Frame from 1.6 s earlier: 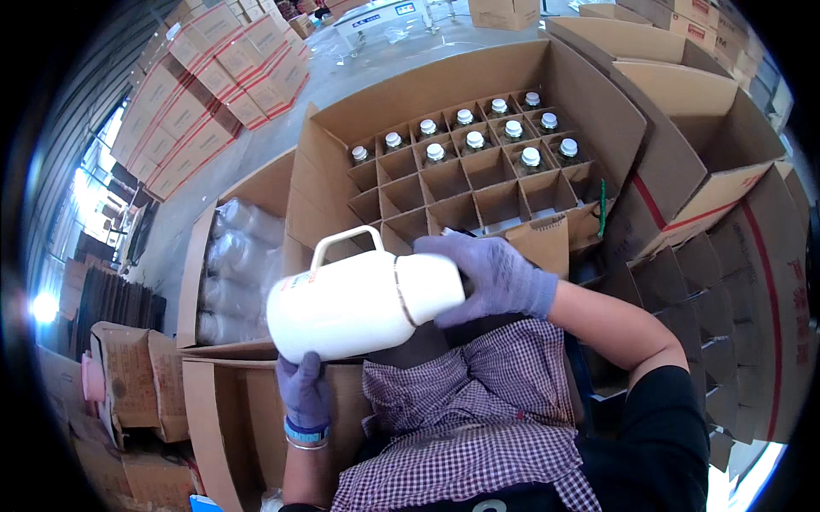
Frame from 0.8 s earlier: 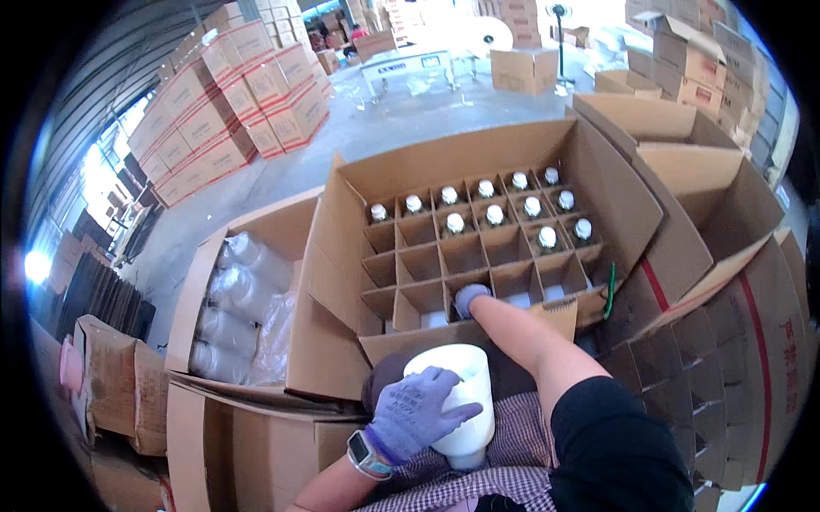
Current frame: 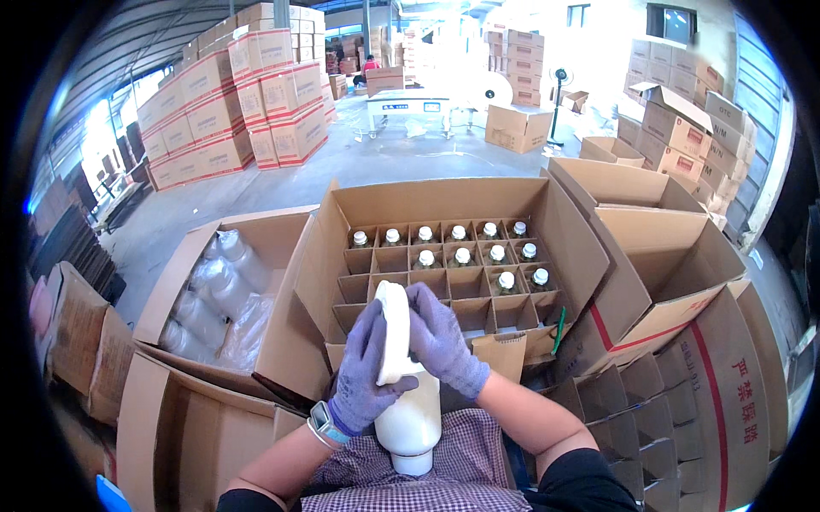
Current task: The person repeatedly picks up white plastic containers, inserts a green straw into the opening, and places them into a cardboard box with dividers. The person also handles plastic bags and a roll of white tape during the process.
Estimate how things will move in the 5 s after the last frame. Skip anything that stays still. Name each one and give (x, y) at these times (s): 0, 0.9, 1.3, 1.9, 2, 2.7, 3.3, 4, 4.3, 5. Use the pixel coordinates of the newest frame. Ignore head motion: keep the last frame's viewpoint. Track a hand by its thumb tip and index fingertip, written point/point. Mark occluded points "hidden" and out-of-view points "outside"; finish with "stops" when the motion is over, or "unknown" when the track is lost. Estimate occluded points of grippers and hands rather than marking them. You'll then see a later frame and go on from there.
white thermos jug with handle: (407, 416) (407, 416) (407, 416) (413, 420) (410, 418) (388, 481) (412, 463) (416, 458) (410, 465) (386, 414)
round white base cap with black centre: (392, 332) (384, 330) (403, 353) (403, 367) (409, 361) (414, 397) (420, 434) (427, 422) (413, 406) (379, 366)
left hand: (422, 381)/(387, 316) (404, 382)/(388, 324) (388, 367)/(397, 344) (413, 411)/(411, 381) (398, 398)/(398, 369) (409, 409)/(420, 384) (400, 448)/(405, 418) (403, 446)/(408, 414) (388, 456)/(398, 422) (355, 428)/(356, 400)
right hand: (391, 327)/(396, 289) (380, 347)/(381, 309) (431, 337)/(414, 327) (421, 366)/(401, 364) (424, 359)/(402, 360) (408, 487)/(352, 449) (421, 465)/(388, 414) (414, 442)/(399, 397) (445, 492)/(382, 441) (711, 306)/(742, 293)

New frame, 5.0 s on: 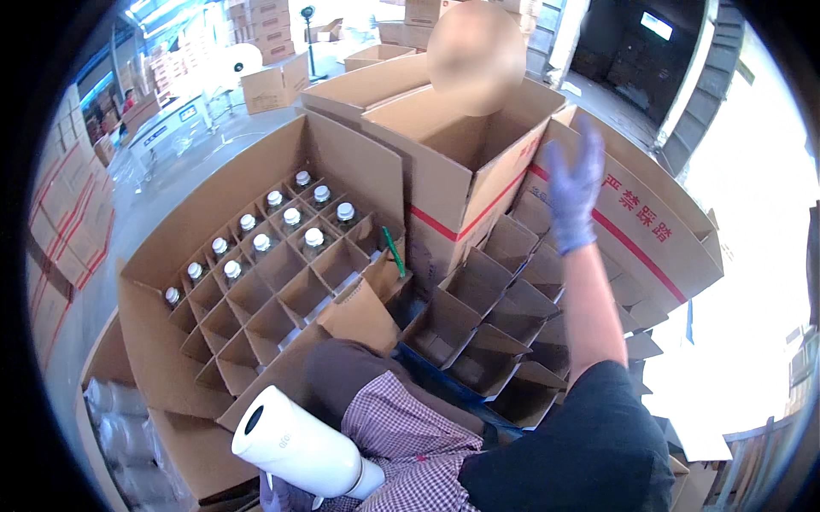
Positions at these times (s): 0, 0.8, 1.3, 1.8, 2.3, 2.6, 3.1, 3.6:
white thermos jug with handle: (305, 448) (317, 434) (322, 437) (316, 438) (314, 438) (325, 443) (369, 489) (363, 462)
round white base cap with black centre: (254, 420) (267, 402) (269, 406) (268, 406) (275, 403) (306, 411) (379, 464) (375, 403)
thin green tool: (393, 252) (393, 252) (393, 252) (393, 252) (393, 252) (395, 232) (351, 436) (356, 373)
left hand: (293, 485)/(273, 457) (277, 461)/(284, 448) (282, 459)/(291, 452) (287, 469)/(289, 455) (292, 456)/(291, 440) (322, 470)/(304, 442) (335, 482)/(336, 434) (367, 466)/(324, 433)
right hand: (549, 145)/(582, 119) (619, 188)/(638, 181) (607, 185)/(629, 175) (607, 184)/(628, 178) (400, 219)/(404, 213) (388, 239)/(401, 234) (409, 441)/(395, 461) (368, 388)/(377, 376)

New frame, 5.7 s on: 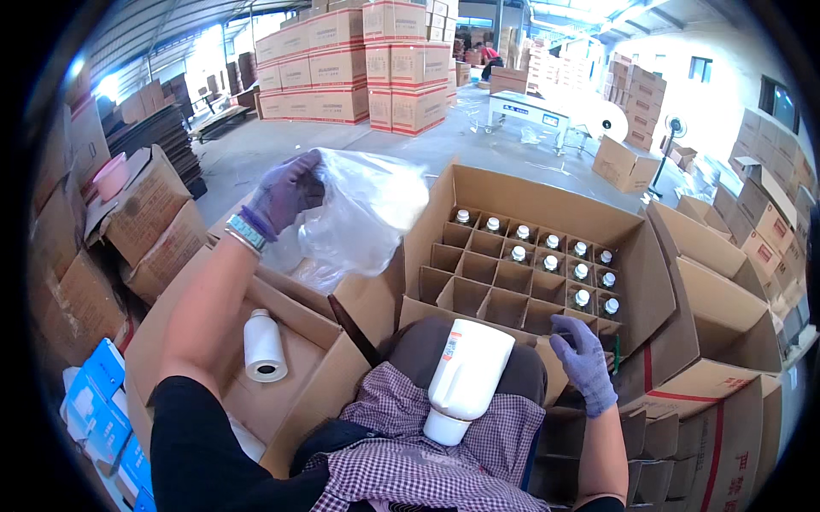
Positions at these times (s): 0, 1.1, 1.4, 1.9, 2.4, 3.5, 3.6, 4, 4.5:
white thermos jug with handle: (468, 376) (468, 376) (468, 376) (468, 376) (468, 376) (626, 451) (650, 499) outside hidden
clear plastic bag: (363, 211) (260, 328) (265, 251) (428, 206) (474, 264) (635, 446) (654, 488) outside hidden
small white cup lid: (402, 198) (312, 339) (299, 363) stops
left hand: (313, 154)/(324, 166) (220, 275)/(235, 284) (197, 273)/(210, 261) (375, 243)/(380, 215) (443, 260)/(451, 253) (522, 505)/(546, 495) (514, 472)/(544, 460) (367, 293)/(376, 272) (253, 325)/(225, 315)
right hand: (554, 340)/(556, 320) (279, 292)/(282, 281) (306, 214)/(303, 207) (486, 175)/(478, 177) (513, 294)/(516, 288) (596, 500)/(630, 495) outside outside (609, 400)/(618, 387)

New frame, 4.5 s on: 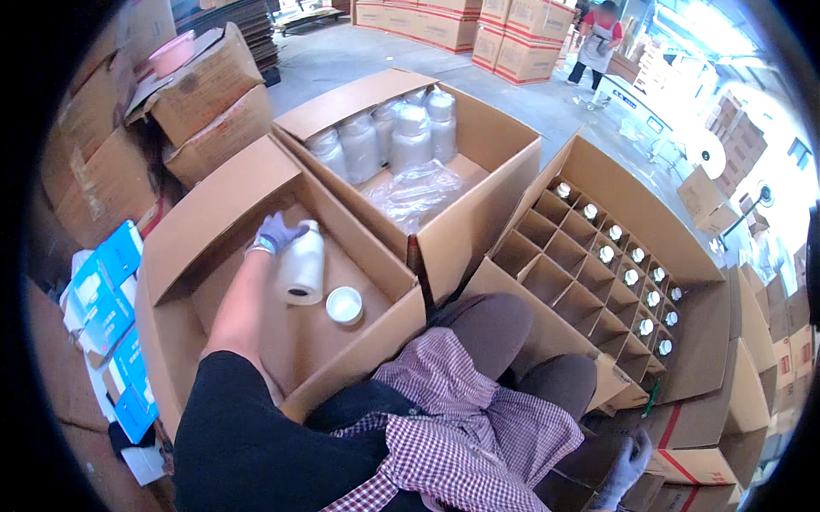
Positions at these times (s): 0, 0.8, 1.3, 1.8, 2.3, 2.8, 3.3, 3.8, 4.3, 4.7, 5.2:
white thermos jug with handle: (302, 264) (450, 287) (544, 382) (566, 386) (593, 408) (629, 426) (618, 436) (646, 430) (503, 391) (528, 377) (524, 391)
round white base cap with black centre: (299, 293) (393, 240) (524, 349) (543, 326) (613, 361) (601, 306) (586, 303) stops
silver glass flask liner: (646, 328) (646, 328) (646, 328) (646, 328) (646, 328) (646, 328) (642, 330) (681, 330) (450, 376) (501, 363) (599, 444)
left hand: (307, 231)/(277, 212) (447, 354)/(497, 297) (510, 412)/(559, 299) (555, 364)/(573, 322) (599, 401)/(647, 333) (604, 315)/(606, 289) (638, 342)/(644, 317) (651, 335)/(694, 289) (439, 401)/(461, 346) (485, 393)/(495, 330) (517, 404)/(552, 369)
right hand: (628, 445)/(641, 435) (489, 359)/(555, 296) (601, 422)/(591, 394) (607, 448)/(635, 419) (633, 447)/(644, 430) (634, 473)/(653, 471) (631, 478)/(649, 479) (663, 477)/(669, 476) (583, 394)/(582, 376) (575, 392)/(580, 378) (602, 454)/(643, 415)

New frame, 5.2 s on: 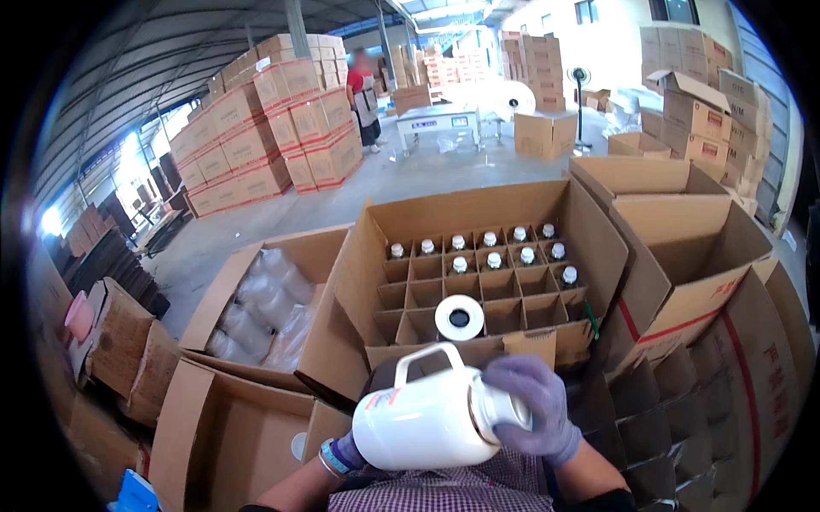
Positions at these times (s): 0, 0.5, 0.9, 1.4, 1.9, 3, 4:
white thermos jug with handle: (429, 417) (399, 394) (405, 415) (389, 443) (409, 432) (396, 456) (395, 445)
silver glass flask liner: (502, 410) (456, 378) (435, 414) (413, 443) (436, 444) (407, 454) (465, 422)
left hand: (429, 430)/(430, 389) (382, 411)/(366, 369) (387, 416)/(383, 381) (385, 428)/(390, 398) (395, 426)/(405, 402) (401, 449)/(414, 421) (395, 442)/(397, 412)
right hand: (496, 417)/(492, 366) (426, 407)/(454, 339) (411, 450)/(436, 358) (389, 480)/(406, 400) (412, 478)/(452, 421) (400, 490)/(422, 437) (431, 442)/(432, 398)

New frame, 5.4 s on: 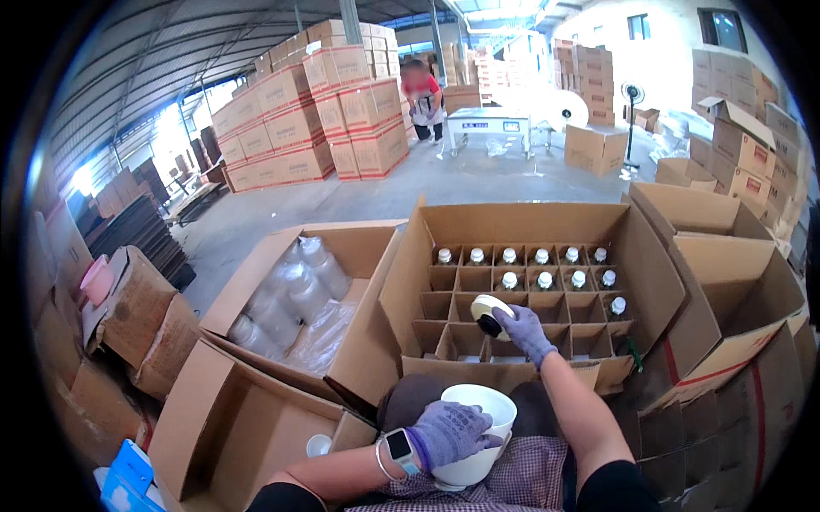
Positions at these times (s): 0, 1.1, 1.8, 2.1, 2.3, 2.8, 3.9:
white thermos jug with handle: (471, 438) (433, 439) (433, 439) (449, 439) (447, 445) (441, 443) (466, 482)
round white base cap with black centre: (492, 316) (457, 331) (471, 375) (472, 389) (474, 402) (481, 389) (519, 421)
left hand: (494, 441)/(476, 424) (439, 351)/(445, 301) (465, 410)/(472, 378) (462, 392)/(472, 384) (465, 405)/(470, 397) (451, 394)/(453, 373) (488, 470)/(484, 435)
right hand: (496, 315)/(498, 311) (466, 340)/(476, 309) (512, 355)/(502, 333) (491, 389)/(480, 383) (491, 392)/(475, 394) (502, 405)/(487, 389) (503, 449)/(500, 405)

